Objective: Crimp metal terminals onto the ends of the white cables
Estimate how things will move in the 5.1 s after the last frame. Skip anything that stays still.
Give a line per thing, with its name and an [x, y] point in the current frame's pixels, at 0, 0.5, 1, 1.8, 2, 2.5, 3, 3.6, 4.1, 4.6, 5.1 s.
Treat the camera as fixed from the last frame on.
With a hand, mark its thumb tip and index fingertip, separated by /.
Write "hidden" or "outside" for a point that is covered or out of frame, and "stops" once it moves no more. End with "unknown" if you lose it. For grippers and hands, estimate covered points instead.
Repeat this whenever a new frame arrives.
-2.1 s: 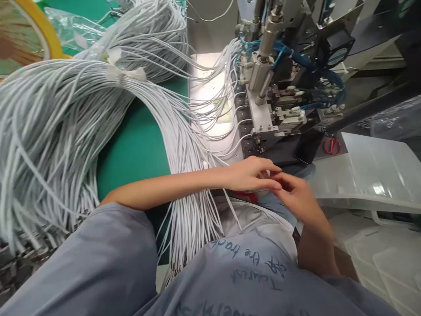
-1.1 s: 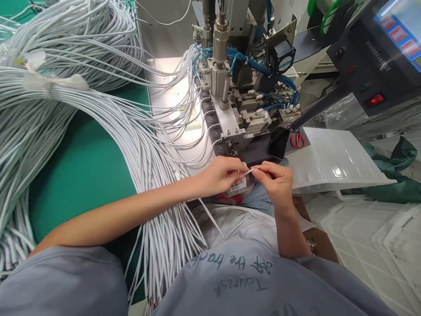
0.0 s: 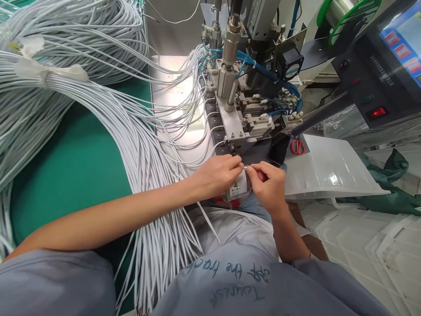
white cable: [245, 167] [246, 168] [236, 158] [236, 157] [236, 157] [234, 157] [231, 158] [228, 148] [219, 143] stops
white cable: hidden hidden hidden hidden hidden hidden hidden [207, 206] [253, 183] [251, 174] [248, 172]
left hand: [238, 170]/[237, 171] [242, 171]/[243, 177] [225, 164]/[231, 162] [224, 163]/[234, 157] [225, 163]/[233, 159] [220, 164]/[227, 162] [215, 167]/[216, 170] [221, 160]/[220, 165] [253, 185]/[257, 182] [246, 175]/[251, 182] [243, 173]/[247, 182]
right hand: [249, 168]/[247, 177] [249, 162]/[244, 169] [241, 156]/[240, 159] [239, 155]/[240, 158] [240, 154]/[240, 158] [237, 151]/[242, 159] [240, 151]/[242, 161] [210, 210]/[207, 214] [253, 186]/[255, 184] [255, 173]/[249, 172] [254, 168]/[248, 174]

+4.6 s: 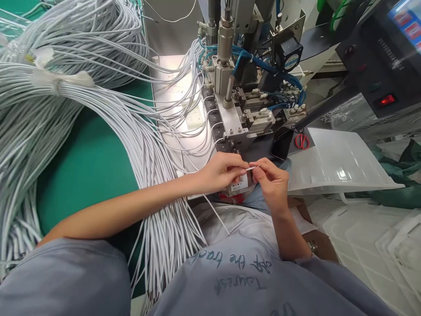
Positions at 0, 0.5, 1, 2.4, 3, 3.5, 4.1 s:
white cable: [249, 169] [247, 166] [248, 166] [237, 150] [236, 150] [236, 149] [230, 151]
left hand: [245, 169]/[250, 176] [242, 167]/[246, 176] [244, 169]/[245, 177] [224, 162]/[236, 154] [224, 159]/[234, 153] [224, 158]/[233, 154] [215, 160]/[216, 165]
right hand: [254, 167]/[248, 166] [252, 163]/[247, 169] [250, 162]/[246, 167] [240, 151]/[240, 153] [239, 150]/[240, 153] [238, 145]/[238, 149] [241, 144]/[243, 153]

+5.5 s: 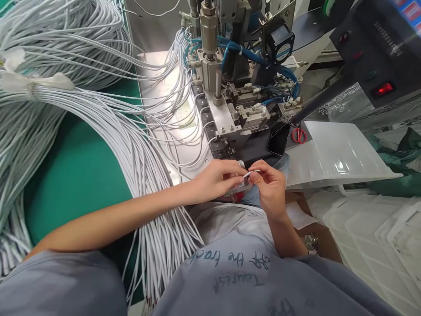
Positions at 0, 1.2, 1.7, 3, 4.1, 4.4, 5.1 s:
white cable: [247, 175] [241, 161] [232, 150] [232, 150] [218, 143] [222, 145] [212, 140]
left hand: [244, 179]/[250, 182] [235, 166]/[236, 171] [220, 160]/[229, 154] [221, 158]/[226, 156] [206, 151]/[208, 155] [209, 155]/[211, 161] [248, 196]/[239, 200]
right hand: [250, 172]/[248, 171] [242, 157]/[238, 162] [235, 150]/[235, 153] [233, 147]/[235, 150] [190, 209]/[179, 198] [183, 216]/[181, 195] unknown

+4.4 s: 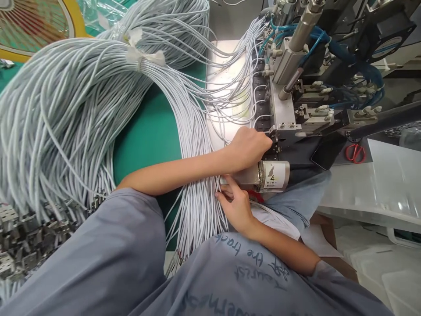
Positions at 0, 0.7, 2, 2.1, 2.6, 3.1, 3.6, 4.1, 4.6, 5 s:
white cable: [270, 138] [261, 131] stops
white cable: [220, 190] hidden [298, 175] [296, 172] [291, 163] [289, 160] [285, 155] [278, 146] stops
left hand: [255, 144]/[254, 151] [290, 195]/[276, 196] [297, 177]/[291, 180] [298, 177]/[294, 181] [286, 167]/[283, 174] [282, 162]/[278, 163] [282, 159]/[275, 166] [260, 151]/[271, 148] [263, 151]/[273, 149] [264, 150]/[272, 148]

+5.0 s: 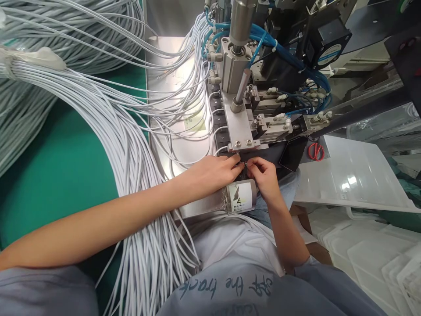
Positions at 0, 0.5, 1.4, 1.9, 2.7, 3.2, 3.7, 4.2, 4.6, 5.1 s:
white cable: [244, 164] [243, 165] [230, 159] [223, 152] stops
white cable: hidden hidden [190, 234] [261, 200] [256, 191] [255, 188] [251, 179] [244, 165] stops
left hand: [229, 171]/[238, 166] [230, 171]/[238, 167] [225, 173]/[228, 173] [259, 207]/[259, 200] [245, 190]/[251, 198] [249, 188]/[254, 194] [247, 183]/[249, 186] [229, 174]/[237, 172] stops
right hand: [247, 163]/[247, 168] [245, 160]/[246, 164] [196, 242]/[194, 248] [260, 204]/[265, 201] [258, 191]/[257, 198] [259, 187]/[255, 196] [258, 175]/[251, 184] [248, 163]/[247, 167] stops

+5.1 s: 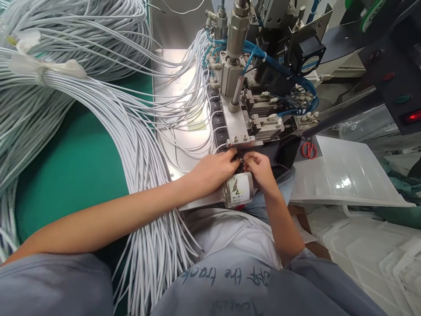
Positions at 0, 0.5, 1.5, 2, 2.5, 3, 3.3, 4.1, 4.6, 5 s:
white cable: [241, 160] [230, 155] [222, 146] stops
white cable: hidden hidden [252, 177] [248, 174] [248, 173] [247, 172] [248, 173] [248, 170] [248, 168] [242, 157]
left hand: [228, 167]/[234, 164] [212, 162]/[216, 166] [245, 181]/[248, 183] [242, 176]/[249, 181] [246, 176]/[249, 182] [241, 173]/[246, 180] [238, 173]/[245, 180] [246, 174]/[245, 182] [245, 172]/[245, 181] [229, 163]/[237, 162]
right hand: [243, 156]/[244, 160] [261, 167]/[257, 174] [253, 181]/[254, 175] [252, 173]/[249, 176] [252, 169]/[246, 170] [252, 170]/[249, 177] [252, 172]/[253, 181] [254, 167]/[250, 165] [254, 164]/[253, 168] [246, 159]/[245, 162]

